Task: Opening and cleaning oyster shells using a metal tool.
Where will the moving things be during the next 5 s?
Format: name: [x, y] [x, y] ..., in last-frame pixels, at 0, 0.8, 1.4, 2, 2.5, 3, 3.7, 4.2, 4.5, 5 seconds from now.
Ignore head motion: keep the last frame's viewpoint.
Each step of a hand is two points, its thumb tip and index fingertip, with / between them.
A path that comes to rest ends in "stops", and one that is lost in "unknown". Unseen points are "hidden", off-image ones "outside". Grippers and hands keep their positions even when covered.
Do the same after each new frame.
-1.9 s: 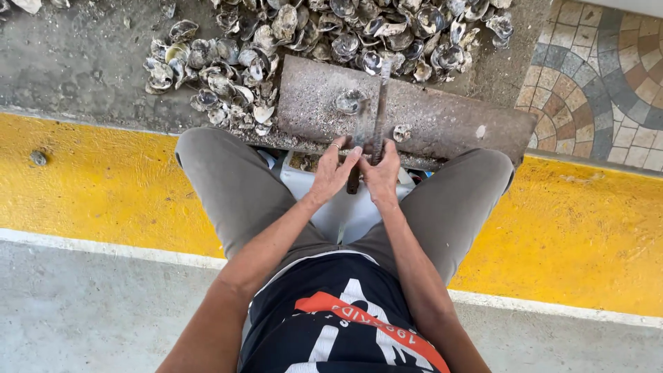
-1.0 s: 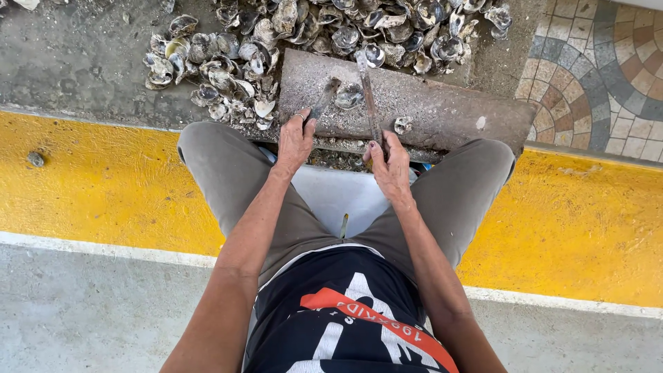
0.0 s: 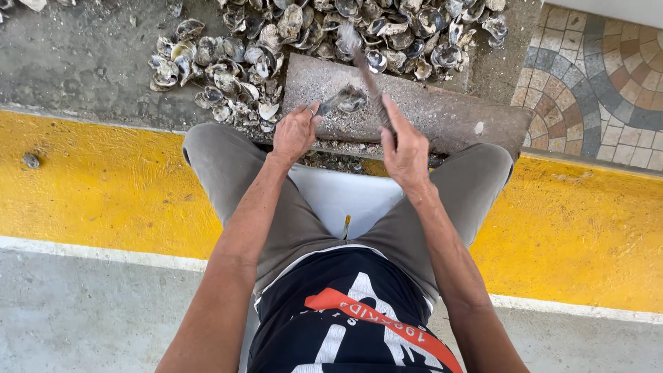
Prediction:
long rusty metal bar: [368, 81] [359, 98] [373, 106] [379, 106] [369, 112] [396, 102] [414, 110] stops
gray metal punch tool with spike: [329, 104] [331, 101] [315, 127] [333, 102] [313, 88] [370, 103] [392, 108] stops
gray oyster shell: [351, 100] [351, 100] [351, 100] [351, 100] [351, 100] [351, 100] [318, 92] hidden hidden hidden
left hand: [318, 118]/[316, 104] [318, 118]/[317, 102] [308, 125]/[326, 127] [326, 115]/[324, 108] [316, 101]/[312, 93] [361, 105]/[358, 105] [306, 86]/[307, 84] [336, 24]/[342, 26] [378, 69]/[372, 59] [369, 74]/[369, 62]
right hand: [381, 131]/[388, 99] [375, 144]/[372, 116] [375, 148]/[378, 129] [381, 143]/[389, 123] [374, 146]/[381, 130] [365, 142]/[376, 137] [385, 133]/[391, 137] stops

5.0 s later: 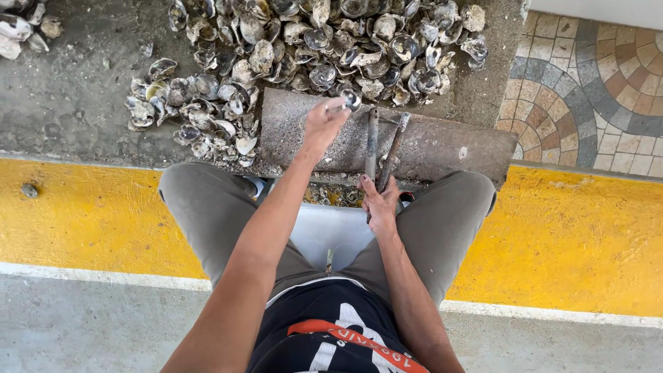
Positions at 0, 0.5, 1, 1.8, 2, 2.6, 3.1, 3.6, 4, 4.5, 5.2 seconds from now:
long rusty metal bar: [394, 152] [364, 148] [368, 165] [350, 165] [342, 164] [324, 154] [334, 159] [340, 149] [335, 156] [343, 164] [382, 164]
gray metal punch tool with spike: [371, 150] [334, 146] [303, 153] [297, 149] [298, 148] [295, 152] [297, 156] [331, 169] [323, 191] [326, 201] [366, 191]
dark and white oyster shell: [350, 99] [323, 142] [323, 142] [323, 142] [323, 142] [323, 142] [323, 142] [323, 142] [309, 149] [291, 149] [256, 137]
left hand: [348, 115]/[348, 101] [341, 172]/[344, 168] [288, 171]/[282, 158] [281, 167]/[278, 153] [283, 168]/[280, 154] [284, 171]/[280, 156] [284, 172]/[281, 157] [330, 193]/[320, 173] [313, 167]/[297, 151] [286, 156]/[275, 146] [250, 141]/[257, 144]
right hand: [365, 177]/[371, 179] [341, 192]/[352, 186] [357, 196]/[356, 198] [350, 199]/[347, 197] [347, 198]/[345, 194] [342, 190]/[340, 164] [345, 188]/[344, 164] [328, 184]/[342, 178] [325, 199]/[331, 190] [327, 214]/[333, 198] [365, 194]/[371, 189]

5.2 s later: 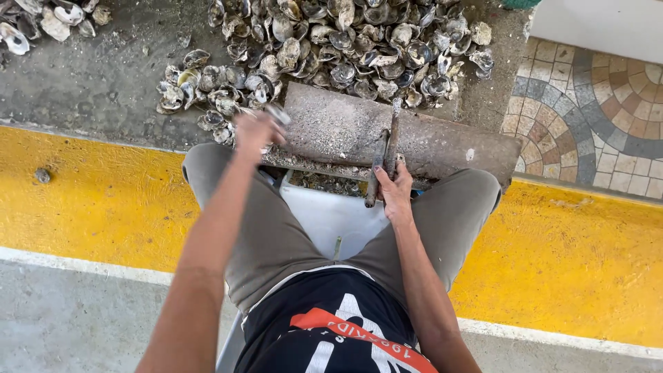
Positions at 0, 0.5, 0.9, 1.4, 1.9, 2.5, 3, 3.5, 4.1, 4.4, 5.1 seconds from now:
long rusty metal bar: [393, 140] [424, 121] [463, 115] [459, 111] [456, 111] [454, 112] [436, 118] [363, 140] [366, 149] [362, 149] [351, 147]
gray metal punch tool with spike: [377, 166] [402, 149] [436, 145] [434, 142] [432, 143] [431, 142] [414, 149] [324, 135] [314, 127] stops
small white oyster shell: [400, 160] [401, 147] [402, 139] [356, 93] outside hidden hidden hidden hidden hidden hidden
cream white oyster shell: hidden hidden hidden hidden hidden [378, 36] [339, 93] [311, 125] stops
left hand: [272, 114]/[278, 119] [352, 126]/[353, 114] [389, 157]/[405, 149] [350, 99]/[356, 97] [223, 24]/[199, 25] [372, 71]/[371, 64] [342, 122]/[341, 119] [323, 147]/[327, 160] [303, 128]/[312, 144] [302, 133]/[309, 148] [300, 137]/[307, 150]
right hand: [376, 168]/[381, 164] [398, 156]/[407, 148] [436, 147]/[441, 141] [435, 142]/[439, 138] [435, 143]/[438, 138] [432, 144]/[436, 141] [414, 152]/[420, 148] [347, 183]/[356, 171] [353, 186]/[359, 178] [351, 186]/[358, 177] [347, 185]/[353, 173]

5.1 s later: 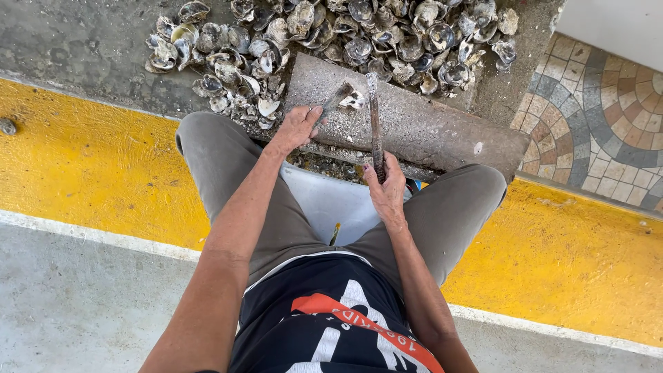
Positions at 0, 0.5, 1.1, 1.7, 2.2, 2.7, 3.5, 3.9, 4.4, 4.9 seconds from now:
long rusty metal bar: [375, 126] [364, 112] [385, 86] [357, 109] [394, 97] [411, 92] [415, 98] [407, 98] [377, 102] [383, 103]
gray metal punch tool with spike: [333, 104] [333, 105] [333, 103] [333, 105] [367, 139] [375, 153] [385, 150] [385, 151] [382, 159] [369, 155]
cream white oyster shell: [352, 99] [352, 99] [352, 99] [352, 99] [352, 99] [359, 103] [354, 122] [353, 123] [358, 118] [353, 110]
left hand: [320, 108]/[324, 124] [325, 112]/[323, 125] [325, 107]/[324, 120] [324, 112]/[325, 125] [356, 149]/[356, 126] [365, 119]/[362, 85] [352, 89]/[360, 103] [347, 88]/[352, 111] [353, 92]/[352, 116] [360, 116]/[359, 107]
right hand: [366, 165]/[373, 154] [370, 152]/[378, 129] [380, 141]/[390, 120] [364, 142]/[370, 113] [370, 132]/[379, 127] [384, 148]/[390, 137] [385, 156]/[408, 134] [386, 159]/[408, 137] [379, 151]/[396, 131] [371, 147]/[386, 132]

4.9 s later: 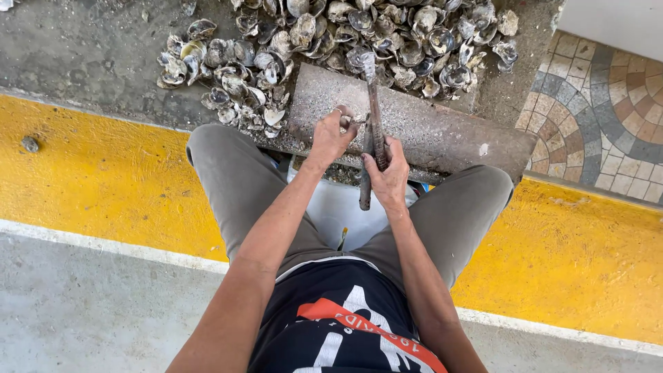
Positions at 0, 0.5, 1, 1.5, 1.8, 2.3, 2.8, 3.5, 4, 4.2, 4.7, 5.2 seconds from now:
long rusty metal bar: [375, 112] [417, 118] [422, 111] [406, 98] [409, 89] [412, 99] [422, 103] [397, 124] [423, 132] [424, 124] [423, 125] [412, 126]
gray metal punch tool with spike: [367, 164] [395, 165] [396, 162] [383, 161] [383, 152] [384, 132] [384, 132] [384, 132] [382, 128] [376, 131] [335, 115] [332, 117]
cream white oyster shell: [346, 120] [297, 93] hidden hidden hidden hidden hidden hidden hidden hidden hidden hidden
blue-white oyster shell: hidden hidden hidden outside outside outside [394, 8] [362, 111] stops
brown oyster shell: hidden hidden hidden hidden hidden hidden [365, 26] [325, 101] stops
left hand: [355, 125]/[354, 117] [293, 84]/[297, 83] outside outside outside [394, 9]/[400, 5] [380, 48]/[373, 37] [343, 130]/[342, 126] [369, 153]/[356, 128] [362, 155]/[359, 154] [326, 135]/[323, 131] [327, 134]/[318, 130]
right hand: [366, 155]/[379, 140] [400, 152]/[409, 144] [403, 145]/[415, 138] [393, 129]/[410, 121] [393, 120]/[413, 110] [402, 122]/[417, 112] [407, 137]/[419, 128] [394, 151]/[395, 148] [403, 153]/[404, 157] [407, 151]/[405, 156] [407, 155]/[404, 161] [399, 157]/[399, 165]

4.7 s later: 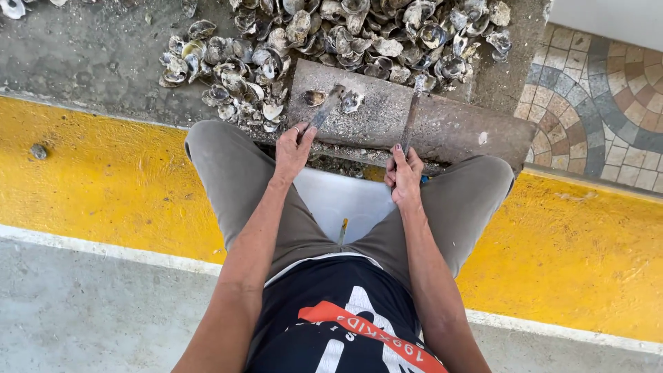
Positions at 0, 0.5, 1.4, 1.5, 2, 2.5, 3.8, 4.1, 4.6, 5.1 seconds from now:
long rusty metal bar: [411, 116] [400, 117] [371, 118] [370, 117] [359, 119] [365, 116] [373, 103] [390, 103] [416, 110] [443, 105]
gray metal punch tool with spike: [323, 111] [321, 113] [327, 114] [327, 115] [329, 121] [333, 120] [362, 134] [375, 140] [399, 135] [422, 143]
blue-white oyster shell: [351, 102] [351, 102] [351, 102] [351, 102] [351, 102] [351, 102] [351, 102] [351, 102] [329, 106] hidden
left hand: [314, 130]/[311, 127] [315, 129]/[307, 126] [318, 131]/[310, 123] [320, 133]/[310, 125] [322, 137]/[314, 123] [322, 138]/[314, 123] [355, 160]/[345, 129] [339, 131]/[308, 86] [334, 116]/[333, 101] [322, 126]/[321, 120]
right hand: [397, 147]/[394, 153] [388, 149]/[388, 158] [372, 153]/[369, 157] [372, 153]/[369, 157] [370, 151]/[375, 136] [375, 150]/[378, 126] [358, 137]/[369, 135] [377, 143]/[378, 138] [400, 144]/[400, 138] [422, 141]/[423, 141]

